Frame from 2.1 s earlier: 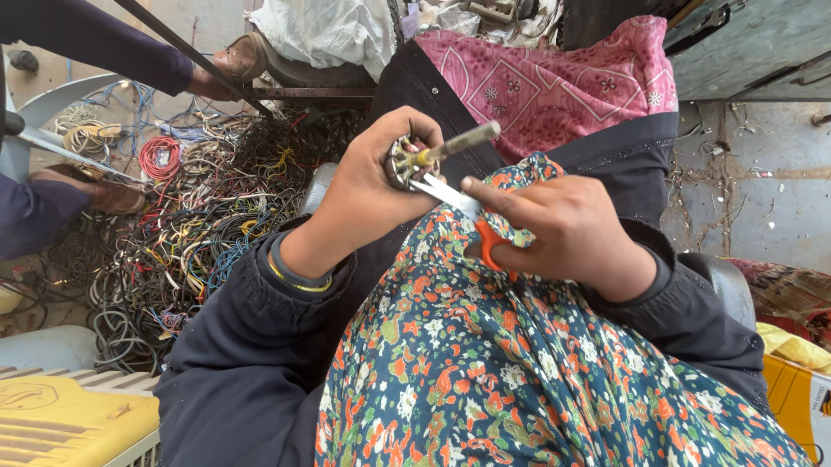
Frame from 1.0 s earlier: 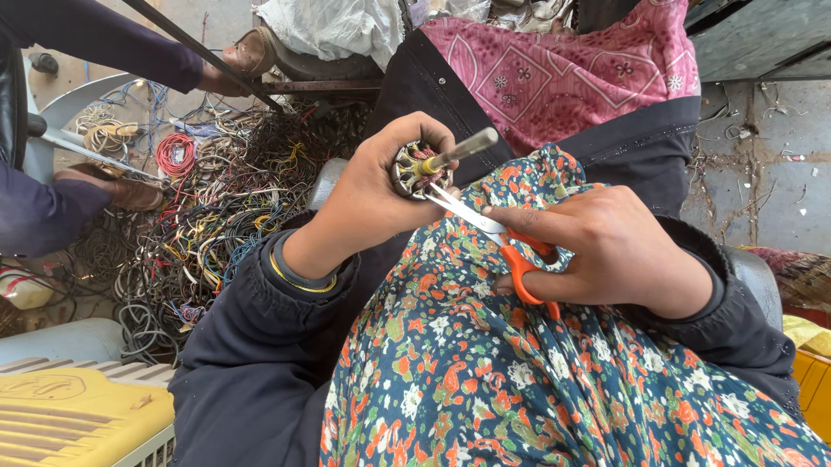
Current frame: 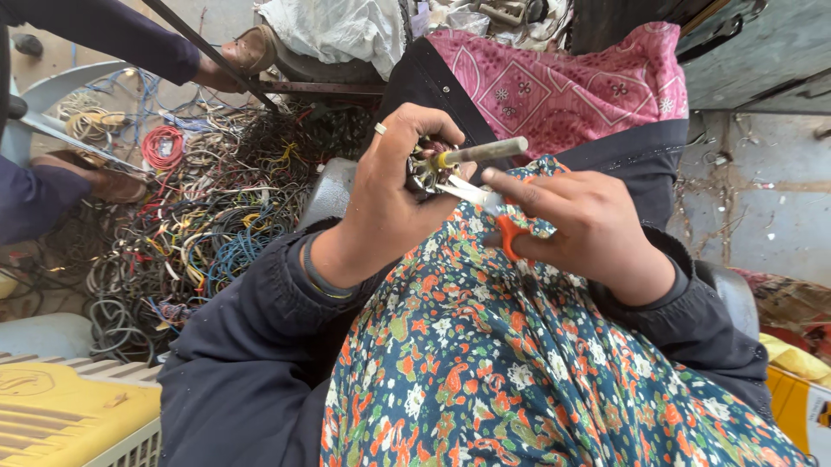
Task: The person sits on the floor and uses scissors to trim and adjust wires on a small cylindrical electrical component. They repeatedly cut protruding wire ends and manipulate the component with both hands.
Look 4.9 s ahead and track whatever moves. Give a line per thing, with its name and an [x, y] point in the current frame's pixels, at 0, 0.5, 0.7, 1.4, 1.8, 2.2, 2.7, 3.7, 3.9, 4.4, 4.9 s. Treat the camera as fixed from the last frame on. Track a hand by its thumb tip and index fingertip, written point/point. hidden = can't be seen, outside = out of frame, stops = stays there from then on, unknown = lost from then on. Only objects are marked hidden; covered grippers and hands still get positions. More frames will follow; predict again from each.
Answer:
motor armature with metal shaft: [435, 165] [437, 167] [441, 180] [425, 142] [432, 146] [429, 150] [419, 134] [423, 134] [422, 135] [436, 158] [438, 166]
orange-handled scissors: [499, 210] [500, 201] [494, 238] [483, 207] [488, 182] [485, 175] [476, 178] [475, 208] [469, 198] [488, 181] [480, 215]
left hand: [471, 169]/[447, 136] [455, 184]/[452, 137] [461, 190]/[459, 155] [438, 141]/[431, 118] [453, 163]/[450, 110] [459, 172]/[446, 139] [445, 153]/[433, 121] [438, 130]/[428, 107] [443, 134]/[430, 120] [452, 201]/[456, 176] [462, 181]/[450, 151]
right hand: [505, 241]/[487, 176] [504, 230]/[489, 179] [505, 289]/[473, 234] [486, 251]/[472, 218] [493, 209]/[479, 167] [494, 187]/[493, 147] [483, 198]/[477, 148] [480, 247]/[458, 205] [464, 233]/[459, 182] [491, 194]/[487, 157] [477, 253]/[470, 192]

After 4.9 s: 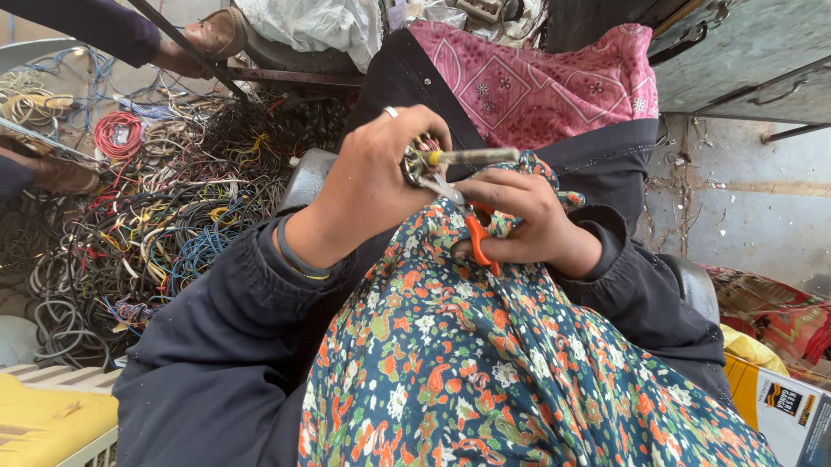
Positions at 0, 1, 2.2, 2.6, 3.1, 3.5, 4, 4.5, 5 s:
motor armature with metal shaft: [427, 160] [427, 144] [423, 142] [418, 142] [417, 142] [420, 147] [423, 148] [428, 151] [432, 152]
orange-handled scissors: [466, 210] [463, 193] [470, 210] [471, 217] [473, 211] [467, 209] [478, 219] stops
left hand: [450, 175]/[440, 144] [441, 154]/[431, 129] [443, 150]/[434, 126] [444, 152]/[434, 127] [449, 154]/[437, 128] [456, 173]/[444, 144] [448, 170]/[443, 138] [443, 166]/[443, 136] [443, 160]/[442, 134]
right hand: [462, 248]/[456, 187] [470, 207]/[461, 180] [454, 242]/[450, 210] [459, 265]/[460, 207] [459, 257]/[460, 202] [455, 249]/[455, 194] [472, 271]/[459, 213] [463, 255]/[461, 218] [464, 274]/[453, 236]

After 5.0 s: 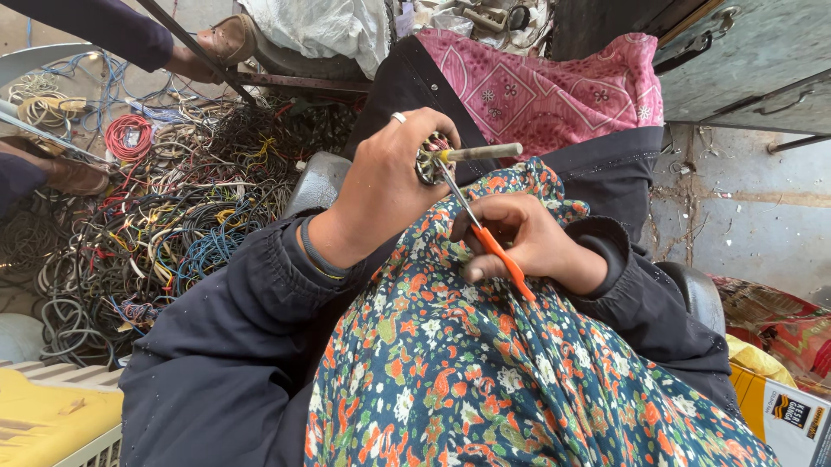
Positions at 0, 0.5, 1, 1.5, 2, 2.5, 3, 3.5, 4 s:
motor armature with metal shaft: [438, 158] [435, 164] [437, 162] [435, 156] [432, 145] [407, 118] [442, 148] [436, 142] [411, 127]
orange-handled scissors: [478, 227] [476, 198] [476, 200] [477, 219] [475, 214] [495, 191] [487, 185] [481, 179] [461, 161]
left hand: [449, 166]/[448, 141] [452, 190]/[448, 164] [459, 182]/[452, 151] [445, 162]/[445, 137] [450, 149]/[445, 129] [449, 143]/[435, 116] [483, 168]/[469, 136] [475, 164]/[467, 132] [456, 139]/[438, 112]
right hand: [470, 279]/[458, 241] [491, 212]/[475, 181] [467, 218]/[473, 189] [462, 259]/[460, 224] [467, 254]/[457, 236] [471, 231]/[479, 179] [465, 205]/[488, 156] [467, 203]/[477, 149] [458, 191]/[476, 141]

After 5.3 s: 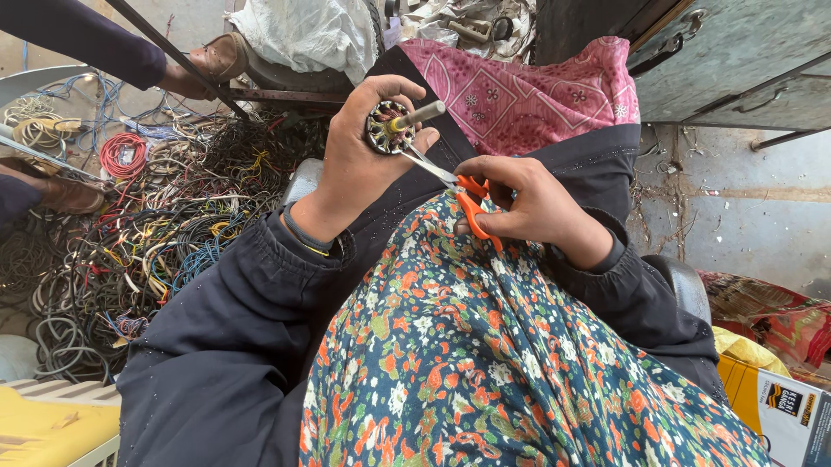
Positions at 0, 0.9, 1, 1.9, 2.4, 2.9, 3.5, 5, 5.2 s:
motor armature with metal shaft: [392, 126] [418, 157] [411, 153] [418, 147] [420, 141] [422, 143] [417, 136] [419, 142] [419, 148]
orange-handled scissors: [460, 188] [464, 216] [460, 212] [454, 206] [450, 195] [452, 202] [454, 201] [450, 200] [447, 205]
left hand: [436, 135]/[416, 91] [450, 166]/[440, 143] [447, 157]/[434, 137] [453, 165]/[434, 123] [448, 155]/[420, 119] [429, 145]/[423, 120] [426, 134]/[417, 110] [438, 152]/[427, 128] [439, 168]/[432, 139]
right hand: [466, 226]/[460, 175] [490, 256]/[441, 222] [478, 255]/[441, 219] [445, 231]/[452, 222] [441, 222]/[449, 209] [437, 232]/[444, 225] [441, 237]/[449, 230] [434, 245]/[440, 184] [432, 250]/[440, 188]

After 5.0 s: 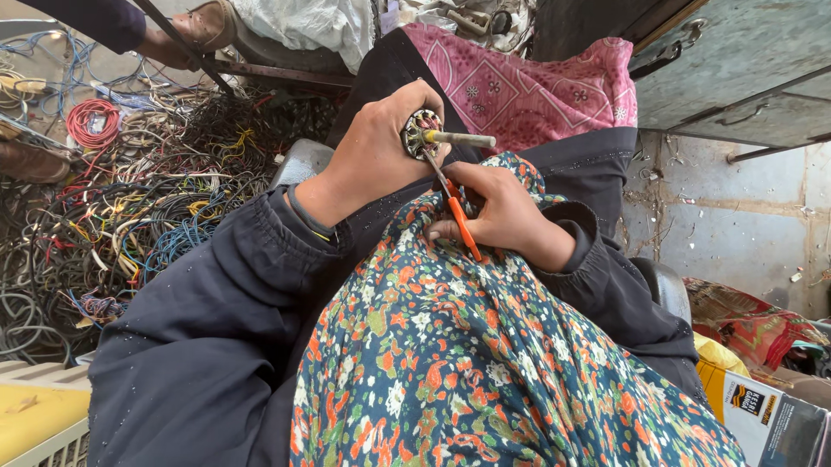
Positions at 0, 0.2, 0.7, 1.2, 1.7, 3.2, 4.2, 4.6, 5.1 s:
motor armature with metal shaft: [426, 135] [425, 141] [425, 136] [423, 137] [413, 115] [425, 125] [444, 142] [426, 131] [416, 130]
orange-handled scissors: [451, 196] [448, 201] [449, 196] [445, 189] [451, 203] [460, 198] [476, 146] [459, 143] [450, 171]
left hand: [444, 146]/[436, 121] [445, 163]/[440, 133] [434, 142]/[432, 116] [436, 142]/[429, 121] [435, 129]/[419, 103] [439, 138]/[434, 137] [472, 155]/[461, 128] [465, 147]/[449, 122] [454, 146]/[438, 122]
right hand: [433, 241]/[441, 180] [431, 246]/[442, 184] [429, 240]/[443, 214] [428, 225]/[442, 214] [442, 248]/[446, 217] [462, 242]/[449, 177] [471, 168]/[486, 138] [456, 174]/[464, 128] [451, 199]/[442, 169]

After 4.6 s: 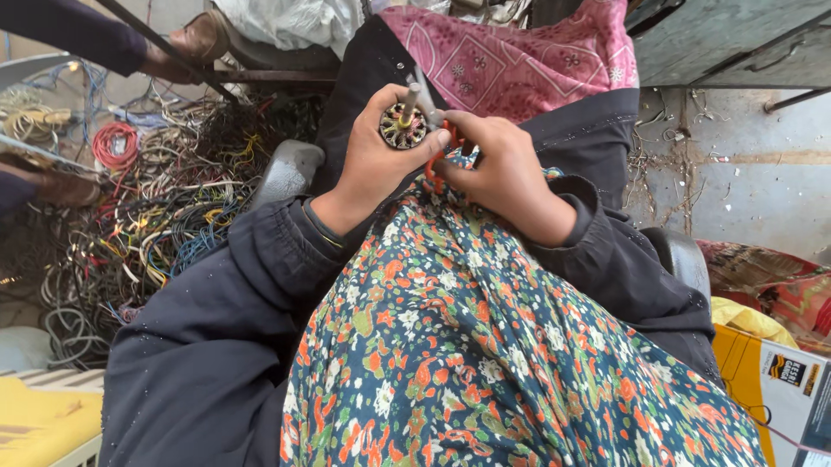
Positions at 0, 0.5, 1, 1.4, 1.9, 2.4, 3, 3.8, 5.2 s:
motor armature with metal shaft: [403, 125] [389, 125] [379, 120] [349, 106] [364, 120] [383, 137] [390, 133] [409, 121] [413, 117]
orange-handled scissors: [440, 132] [436, 161] [429, 166] [440, 178] [431, 186] [430, 193] [437, 197] [456, 179] [452, 177]
left hand: [445, 136]/[426, 112] [431, 138]/[411, 115] [426, 129]/[405, 105] [405, 116]/[368, 84] [405, 124]/[372, 97] [412, 134]/[388, 111] [411, 135]/[392, 110] [430, 137]/[412, 104] [421, 135]/[411, 104]
right hand: [441, 165]/[444, 116] [439, 191]/[428, 160] [436, 193]/[420, 137] [444, 222]/[427, 171] [436, 227]/[425, 175] [433, 236]/[421, 181] [436, 232]/[425, 201] [447, 212]/[440, 192] [436, 203]/[438, 200]

